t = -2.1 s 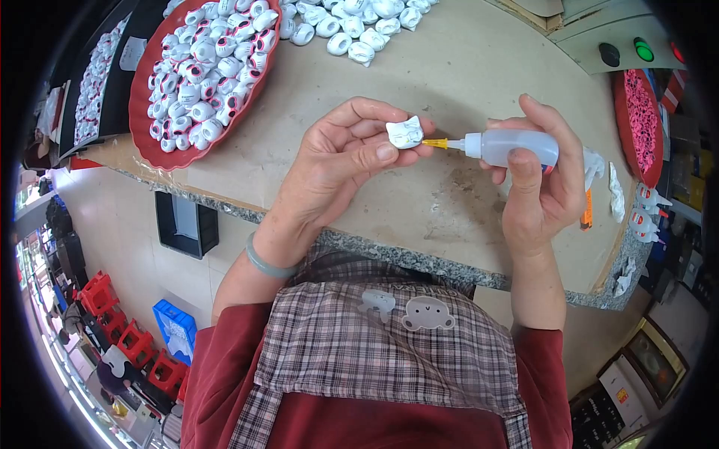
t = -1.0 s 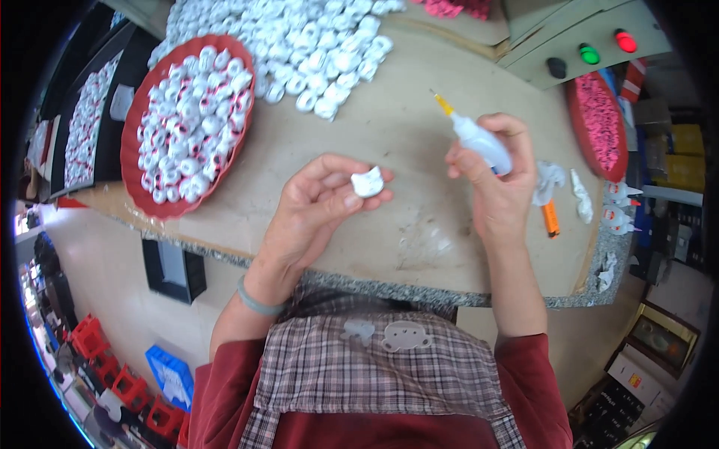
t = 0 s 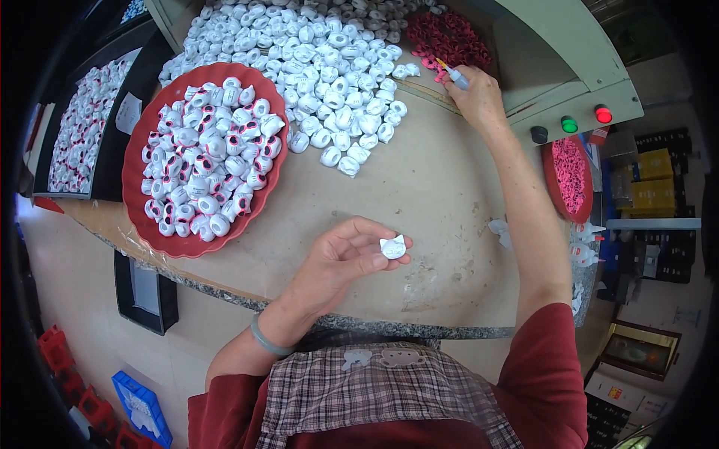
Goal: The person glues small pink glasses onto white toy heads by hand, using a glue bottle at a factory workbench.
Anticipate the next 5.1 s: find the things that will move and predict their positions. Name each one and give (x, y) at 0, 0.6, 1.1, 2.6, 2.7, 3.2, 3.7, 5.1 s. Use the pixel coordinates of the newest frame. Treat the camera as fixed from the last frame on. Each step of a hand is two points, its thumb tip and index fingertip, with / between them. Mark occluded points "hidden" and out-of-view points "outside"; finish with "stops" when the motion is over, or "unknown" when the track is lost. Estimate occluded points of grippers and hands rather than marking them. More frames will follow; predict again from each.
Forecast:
glue bottle with yellow nozzle: (457, 77) (465, 86) (474, 86) (463, 240) (455, 245) (443, 247) (427, 253) (424, 247)
small pink toy glasses: hidden hidden hidden (422, 248) (413, 255) (405, 258) (396, 255) (392, 249)
right hand: (451, 80)/(452, 74) (456, 95)/(454, 87) (457, 90)/(462, 88) (431, 251)/(432, 246) (423, 256)/(424, 251) (415, 260)/(423, 247) (403, 256)/(417, 242) (398, 248)/(414, 231)

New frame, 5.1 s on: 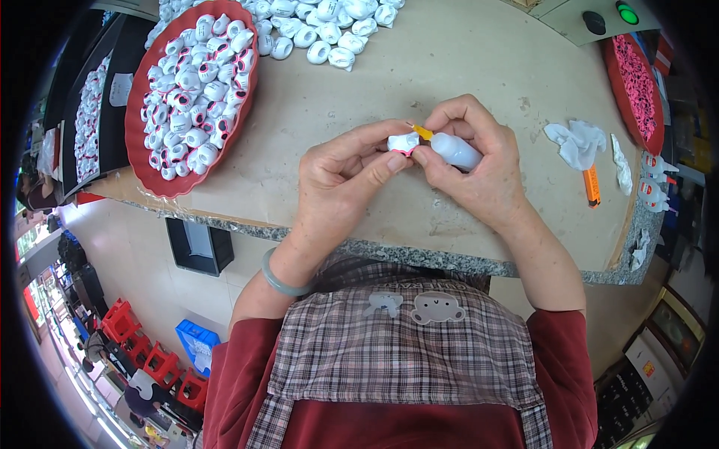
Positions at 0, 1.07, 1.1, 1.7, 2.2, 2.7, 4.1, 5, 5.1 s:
glue bottle with yellow nozzle: (453, 149) (446, 140) (448, 138) (469, 128) (466, 132) (465, 134) (505, 136) (500, 139) (500, 139)
white toy head: (403, 143) (397, 137) (397, 136) (344, 126) hidden hidden hidden hidden hidden
white toy head: (342, 57) (342, 57) (342, 57) (342, 57) (342, 57) (347, 69) (401, 131) stops
small pink toy glasses: (408, 153) (401, 147) (402, 145) (341, 122) hidden hidden hidden hidden hidden
left hand: (402, 158)/(407, 123) (397, 155)/(399, 121) (396, 153)/(399, 117) (307, 138)/(334, 100) (258, 75)/(257, 37) (340, 82)/(344, 63) (387, 139)/(401, 109) (394, 144)/(406, 115) (396, 145)/(408, 115)
right hand: (417, 151)/(436, 128) (412, 146)/(428, 122) (414, 145)/(429, 120) (436, 133)/(434, 117) (432, 139)/(431, 128) (431, 145)/(432, 131) (513, 135)/(514, 86) (497, 142)/(504, 96) (497, 142)/(504, 96)

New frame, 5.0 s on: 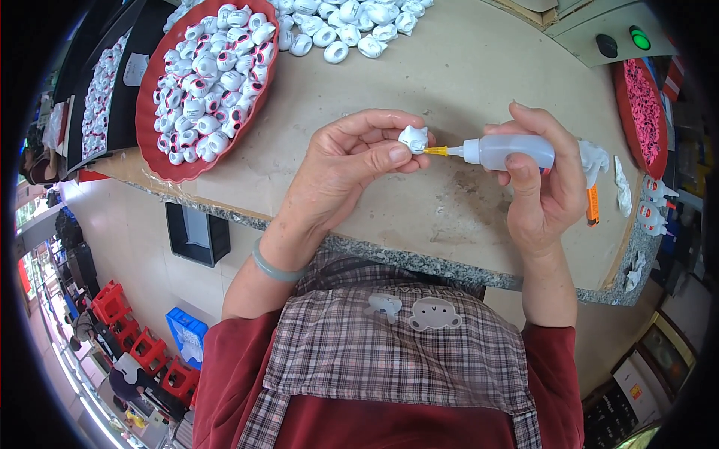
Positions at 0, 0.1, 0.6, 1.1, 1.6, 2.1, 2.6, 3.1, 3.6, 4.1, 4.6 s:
right hand: (505, 154)/(514, 111) (504, 154)/(515, 111) (505, 151)/(518, 112) (506, 150)/(519, 114) (506, 153)/(518, 113) (501, 153)/(514, 113) (514, 150)/(523, 107) (520, 148)/(526, 103) (509, 148)/(521, 108) (514, 139)/(520, 101) (508, 143)/(516, 105)

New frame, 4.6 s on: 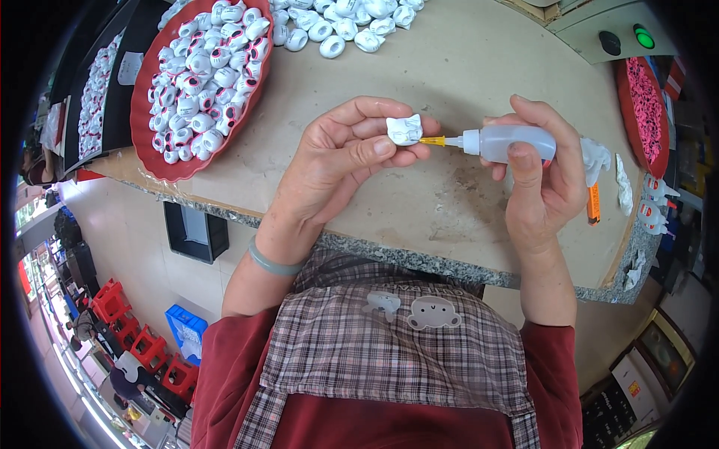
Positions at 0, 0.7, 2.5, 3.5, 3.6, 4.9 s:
glue bottle with yellow nozzle: (508, 144) (516, 96) outside (530, 108) (528, 114) (493, 136)
white toy head: (404, 129) (406, 134) hidden (413, 130) (415, 129) (425, 146)
small pink toy glasses: hidden hidden hidden (481, 108) (477, 115) (431, 154)
right hand: (511, 139)/(520, 100) (500, 94)/(510, 79) outside (491, 112)/(485, 102) (489, 120)/(483, 110) (450, 151)/(464, 138)

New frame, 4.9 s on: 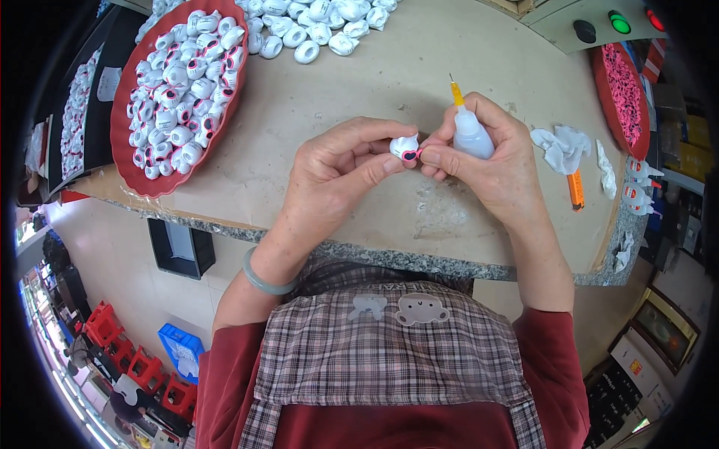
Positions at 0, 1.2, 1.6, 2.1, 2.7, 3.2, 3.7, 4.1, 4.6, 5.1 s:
glue bottle with yellow nozzle: (471, 132) (441, 142) (444, 135) (456, 138) (434, 147) (459, 121) (458, 119) (453, 119) (458, 121) (485, 116)
white toy head: (403, 147) (389, 143) (387, 143) (383, 132) (387, 139) (366, 122) (313, 114) hidden hidden hidden
white toy head: (306, 52) (306, 52) (306, 52) (306, 52) (306, 52) (306, 52) (306, 52) (306, 52) (329, 79) (379, 132)
small pink toy glasses: (410, 155) (393, 152) (393, 153) (390, 142) (391, 149) (364, 127) (311, 120) hidden hidden hidden
left hand: (400, 162)/(411, 128) (389, 153)/(395, 129) (387, 154)/(393, 127) (376, 144)/(385, 111) (387, 154)/(392, 123) (345, 130)/(364, 96) (298, 120)/(309, 93) (256, 70)/(258, 31) (339, 84)/(333, 69) (356, 135)/(384, 111)
right hand: (428, 150)/(442, 136) (400, 151)/(423, 134) (400, 150)/(422, 130) (410, 147)/(417, 120) (403, 148)/(415, 132) (424, 125)/(417, 106) (424, 121)/(415, 113) (419, 126)/(412, 117) (428, 128)/(420, 115) (469, 119)/(468, 87)

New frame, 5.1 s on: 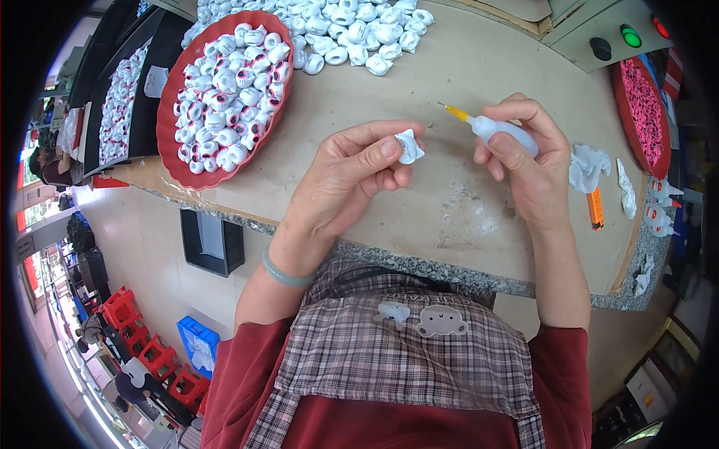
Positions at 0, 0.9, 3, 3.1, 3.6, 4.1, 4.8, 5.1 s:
glue bottle with yellow nozzle: (502, 135) (502, 156) (499, 155) (497, 154) (508, 147) (503, 147) stops
left hand: (388, 149)/(414, 128) (405, 153)/(415, 133) (406, 155)/(412, 134) (409, 156)/(415, 133) (402, 152)/(412, 129) stops
right hand: (487, 137)/(487, 108) (496, 158)/(508, 113) (491, 158)/(506, 118) (490, 157)/(502, 116) (506, 146)/(517, 105) (500, 146)/(511, 105) (499, 146)/(513, 107) (496, 144)/(506, 106)

